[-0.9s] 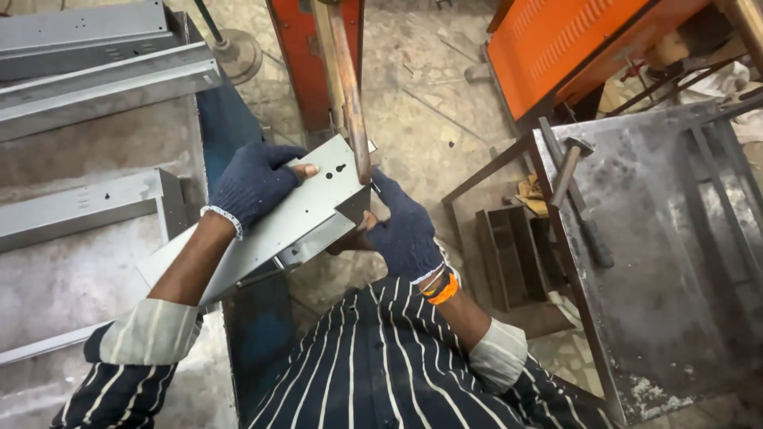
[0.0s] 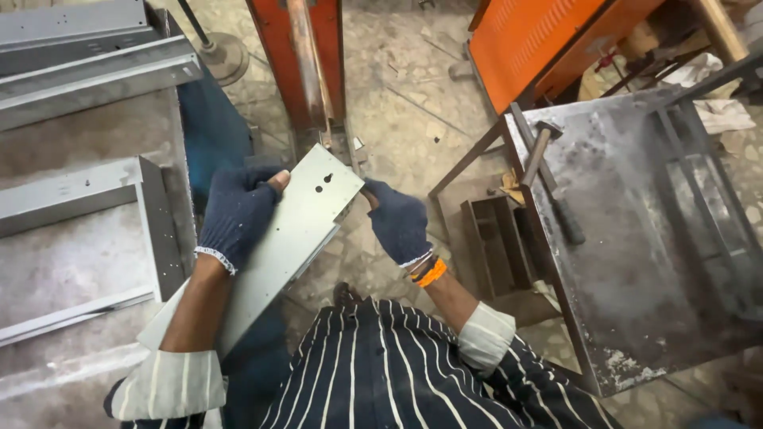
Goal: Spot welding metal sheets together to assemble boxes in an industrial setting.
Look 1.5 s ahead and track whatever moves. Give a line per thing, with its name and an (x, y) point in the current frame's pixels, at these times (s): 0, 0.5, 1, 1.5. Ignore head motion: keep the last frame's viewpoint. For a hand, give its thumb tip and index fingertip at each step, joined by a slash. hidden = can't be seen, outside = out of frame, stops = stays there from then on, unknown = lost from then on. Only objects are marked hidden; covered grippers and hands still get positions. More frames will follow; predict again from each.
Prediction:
pale grey sheet metal panel with keyhole: (268, 248) (349, 281) (424, 304) (457, 324)
small dark metal tab: hidden (397, 202) (459, 218) (505, 238)
left hand: (284, 176)/(281, 174) (395, 225)/(378, 184) (459, 231)/(450, 232) (511, 253)/(497, 256)
right hand: (369, 190)/(366, 180) (413, 200)/(413, 190) (522, 296)/(507, 265) (533, 288)/(513, 273)

